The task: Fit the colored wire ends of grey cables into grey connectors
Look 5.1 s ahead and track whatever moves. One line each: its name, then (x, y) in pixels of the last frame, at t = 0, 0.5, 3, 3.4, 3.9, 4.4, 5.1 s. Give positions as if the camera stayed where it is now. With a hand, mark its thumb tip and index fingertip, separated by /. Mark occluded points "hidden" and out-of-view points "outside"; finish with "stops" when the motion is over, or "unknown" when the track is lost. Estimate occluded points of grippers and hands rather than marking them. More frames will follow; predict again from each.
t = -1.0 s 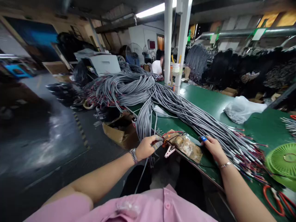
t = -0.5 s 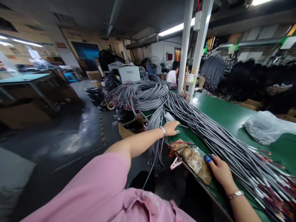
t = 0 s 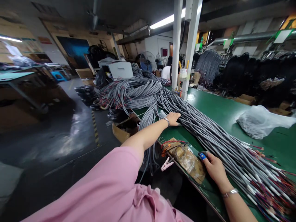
bunch of grey cables with colored wire ends: hidden hidden (29, 45) (123, 158) (137, 169) (134, 188) (97, 187)
left hand: (181, 125)/(180, 118) (177, 129)/(178, 125) outside/(37, 29) (129, 166)/(135, 167) (143, 180)/(147, 183) (145, 191)/(145, 188) (104, 186)/(114, 185)

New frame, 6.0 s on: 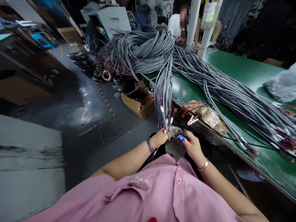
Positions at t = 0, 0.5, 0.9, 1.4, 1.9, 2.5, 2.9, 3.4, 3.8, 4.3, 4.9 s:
bunch of grey cables with colored wire ends: (167, 128) (169, 130) (174, 132) (168, 127) (170, 127) (168, 127) (169, 127) (170, 128) (169, 128) (168, 126) (178, 120)
left hand: (178, 132)/(180, 133) (180, 138)/(176, 141) (185, 140)/(179, 141) (179, 131)/(178, 134) (182, 132)/(178, 137) (179, 130)/(177, 133) (180, 132)/(177, 136) (181, 132)/(178, 136) (181, 131)/(177, 135) (180, 130)/(176, 134) (186, 129)/(183, 131)
right hand: (179, 137)/(178, 136) (182, 135)/(182, 135) (182, 133)/(182, 135) (183, 134)/(184, 136) (182, 129)/(183, 131) (182, 132)/(184, 136) (183, 131)/(182, 134) (182, 129)/(182, 132) (183, 131)/(183, 133) (197, 127)/(190, 130) (200, 118)/(192, 120)

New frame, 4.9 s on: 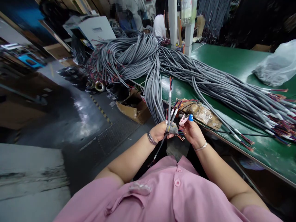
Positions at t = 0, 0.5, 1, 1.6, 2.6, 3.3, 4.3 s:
bunch of grey cables with colored wire ends: (169, 122) (169, 122) (167, 122) (169, 123) (167, 125) (166, 127) (165, 128)

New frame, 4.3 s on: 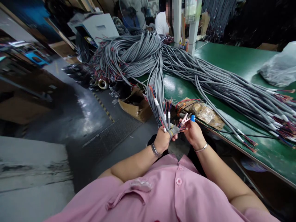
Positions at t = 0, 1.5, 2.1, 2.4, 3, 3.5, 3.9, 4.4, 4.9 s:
bunch of grey cables with colored wire ends: (166, 126) (167, 126) (165, 128) (165, 127) (166, 127) (167, 131) (167, 130) (169, 133) (164, 129)
left hand: (179, 128)/(176, 133) (179, 128)/(177, 133) (176, 128)/(175, 132) (177, 127)/(176, 131) (177, 127)/(175, 131) (179, 133)/(176, 137) (179, 133)/(176, 137) (181, 137)/(178, 140) (176, 130)/(176, 134)
right hand: (192, 115)/(184, 119) (192, 114)/(186, 118) (192, 116)/(186, 118) (192, 115)/(184, 117) (195, 115)/(184, 119) (180, 129)/(180, 130) (183, 128)/(180, 130) (178, 130)/(179, 133) (181, 129)/(181, 131)

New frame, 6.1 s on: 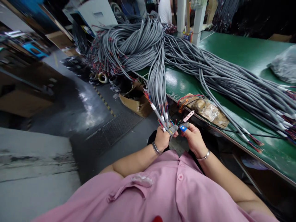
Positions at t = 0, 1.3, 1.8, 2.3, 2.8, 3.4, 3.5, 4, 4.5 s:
bunch of grey cables with colored wire ends: (166, 125) (171, 122) (170, 124) stops
left hand: (177, 127)/(176, 130) (184, 125)/(180, 131) (183, 128)/(179, 133) (182, 126)/(180, 130) stops
right hand: (181, 127)/(182, 128) (193, 112)/(188, 116) (199, 112)/(187, 118) (195, 113)/(187, 115) (195, 112)/(187, 114) (195, 113)/(187, 115) (196, 113)/(187, 115) (195, 111)/(188, 114) (199, 112)/(188, 116)

